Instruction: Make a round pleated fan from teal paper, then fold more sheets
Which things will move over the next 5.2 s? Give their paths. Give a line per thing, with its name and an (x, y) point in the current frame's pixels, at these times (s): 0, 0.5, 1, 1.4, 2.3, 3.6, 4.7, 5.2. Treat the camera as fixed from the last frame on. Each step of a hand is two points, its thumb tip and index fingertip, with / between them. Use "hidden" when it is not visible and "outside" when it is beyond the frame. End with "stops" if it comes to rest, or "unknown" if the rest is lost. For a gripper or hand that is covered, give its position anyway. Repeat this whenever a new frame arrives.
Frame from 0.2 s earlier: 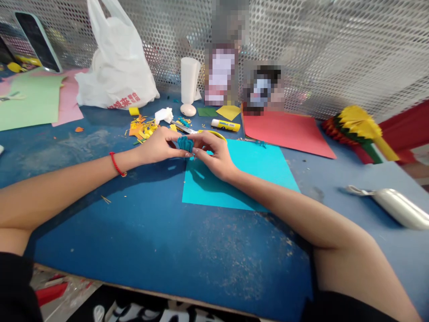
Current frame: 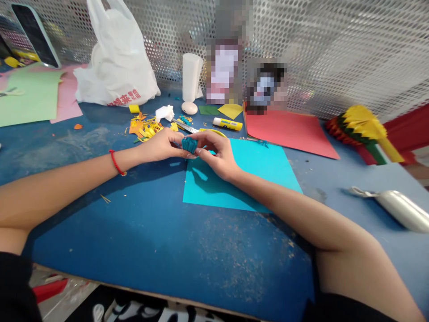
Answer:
pleated teal paper strip: (190, 145) (191, 146) (187, 147) (185, 167) (177, 168) (184, 153) (177, 170) (174, 164)
left hand: (197, 158)/(188, 156) (198, 160)/(180, 161) (192, 168)/(184, 164) (185, 192)/(180, 192) (176, 174)/(160, 173) (182, 167)/(166, 171) (182, 188)/(182, 184) (183, 182)/(183, 177)
right hand: (195, 151)/(187, 142) (185, 151)/(188, 146) (181, 159)/(176, 143) (180, 178)/(181, 163) (182, 172)/(190, 171) (179, 156)/(184, 153) (265, 86)/(272, 70) (270, 87)/(291, 68)

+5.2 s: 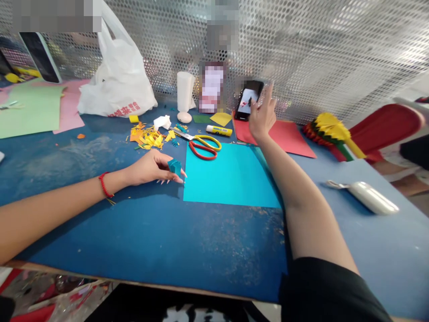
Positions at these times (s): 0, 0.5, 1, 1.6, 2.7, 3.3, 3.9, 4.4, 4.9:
pleated teal paper strip: (174, 166) (171, 155) (171, 157) (173, 160) (172, 147) (172, 151) (173, 153) (171, 158) (171, 158)
left hand: (183, 182)/(182, 178) (178, 168)/(164, 172) (179, 172)/(167, 172) (179, 174)/(173, 177) (173, 153)/(166, 165) (168, 152)/(163, 168) (177, 160)/(172, 162) (181, 172)/(165, 174) (182, 171)/(160, 175)
right hand: (252, 99)/(268, 85) (158, 165)/(158, 157) (161, 166)/(160, 158) (168, 169)/(170, 159) (177, 144)/(190, 152) (175, 147)/(186, 156) (173, 153)/(185, 161) (165, 161)/(179, 163) (165, 163)/(180, 163)

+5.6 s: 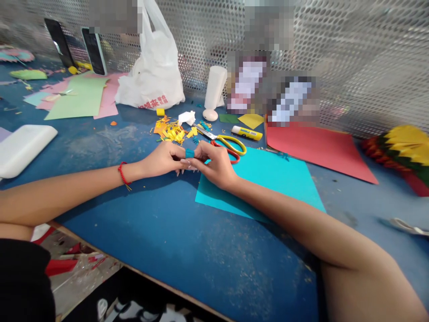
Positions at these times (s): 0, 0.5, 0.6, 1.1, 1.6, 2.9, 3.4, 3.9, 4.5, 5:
pleated teal paper strip: (190, 154) (192, 154) (191, 155) (191, 158) (193, 154) (188, 161) (187, 161) (188, 154) (189, 159) (190, 163)
left hand: (199, 169)/(182, 172) (197, 167)/(180, 172) (196, 170)/(183, 173) (197, 164)/(192, 168) (199, 159)/(190, 170) (183, 164)/(173, 164) (184, 164)/(175, 165) (183, 160)/(172, 161) (196, 165)/(191, 166) (199, 168)/(185, 173)
right hand: (183, 160)/(199, 161) (186, 160)/(200, 165) (184, 161)/(196, 165) (185, 157)/(201, 166) (193, 144)/(204, 158) (190, 163)/(195, 165) (189, 163)/(192, 163) (192, 154)/(193, 155) (194, 152)/(186, 154) (191, 157)/(187, 160)

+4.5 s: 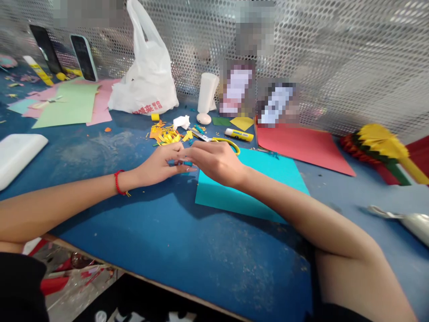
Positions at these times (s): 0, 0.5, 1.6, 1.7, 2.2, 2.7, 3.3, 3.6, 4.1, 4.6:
pleated teal paper strip: (187, 163) (188, 166) (188, 148) (185, 147) (184, 144) (177, 142) (171, 139) stops
red and yellow scissors: (214, 142) (214, 142) (214, 142) (214, 142) (211, 144) (217, 125) (207, 155) (210, 159) (209, 158) (205, 159)
left hand: (195, 168)/(189, 169) (198, 171)/(184, 176) (195, 155)/(181, 168) (193, 152)/(180, 165) (192, 148)/(179, 162) (190, 147)/(173, 157) (184, 140)/(170, 154) (187, 144)/(170, 157) (187, 146)/(170, 161) (185, 145)/(169, 161)
right hand: (192, 156)/(184, 158) (189, 161)/(185, 164) (201, 134)/(203, 134) (214, 135)/(216, 134) (219, 153)/(228, 155) (218, 128)/(210, 153) (196, 161)/(216, 164) (198, 166)/(219, 169) (193, 167)/(219, 170) (191, 166)/(216, 172)

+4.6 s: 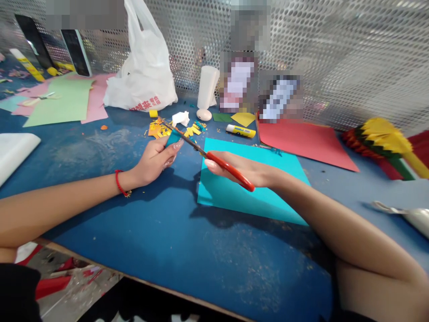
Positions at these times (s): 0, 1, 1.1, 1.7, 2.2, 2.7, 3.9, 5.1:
pleated teal paper strip: (173, 139) (167, 137) (167, 137) (172, 141) (174, 142) (175, 140) (179, 149) (179, 150)
left hand: (187, 142)/(169, 160) (182, 139)/(166, 157) (180, 140)/(166, 158) (186, 146)/(168, 162) (188, 145)/(168, 163) (188, 144)/(172, 164) (190, 158)/(188, 165) (188, 158)/(187, 166)
right hand: (194, 165)/(219, 170) (190, 177)/(216, 164) (190, 177)/(216, 165) (191, 173)/(220, 171) (193, 167)/(219, 172) (193, 166)/(220, 171) (200, 166)/(221, 166) (201, 166)/(219, 165)

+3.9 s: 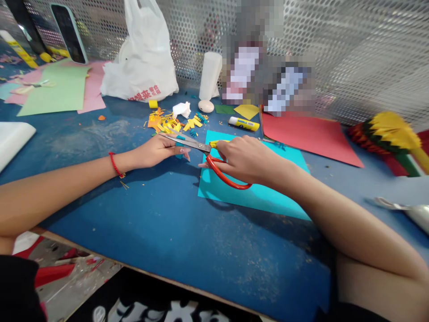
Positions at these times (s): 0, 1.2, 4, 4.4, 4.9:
pleated teal paper strip: (180, 141) (180, 142) (182, 142) (189, 152) (191, 147)
red and yellow scissors: (211, 153) (212, 151) (224, 133) stops
left hand: (191, 151)/(188, 158) (189, 151)/(187, 159) (191, 151)/(177, 159) (189, 159)/(176, 163) (197, 160)/(186, 164)
right hand: (201, 159)/(223, 159) (202, 158)/(221, 158) (190, 157)/(194, 151) (183, 157)/(192, 156) (189, 153)/(197, 152)

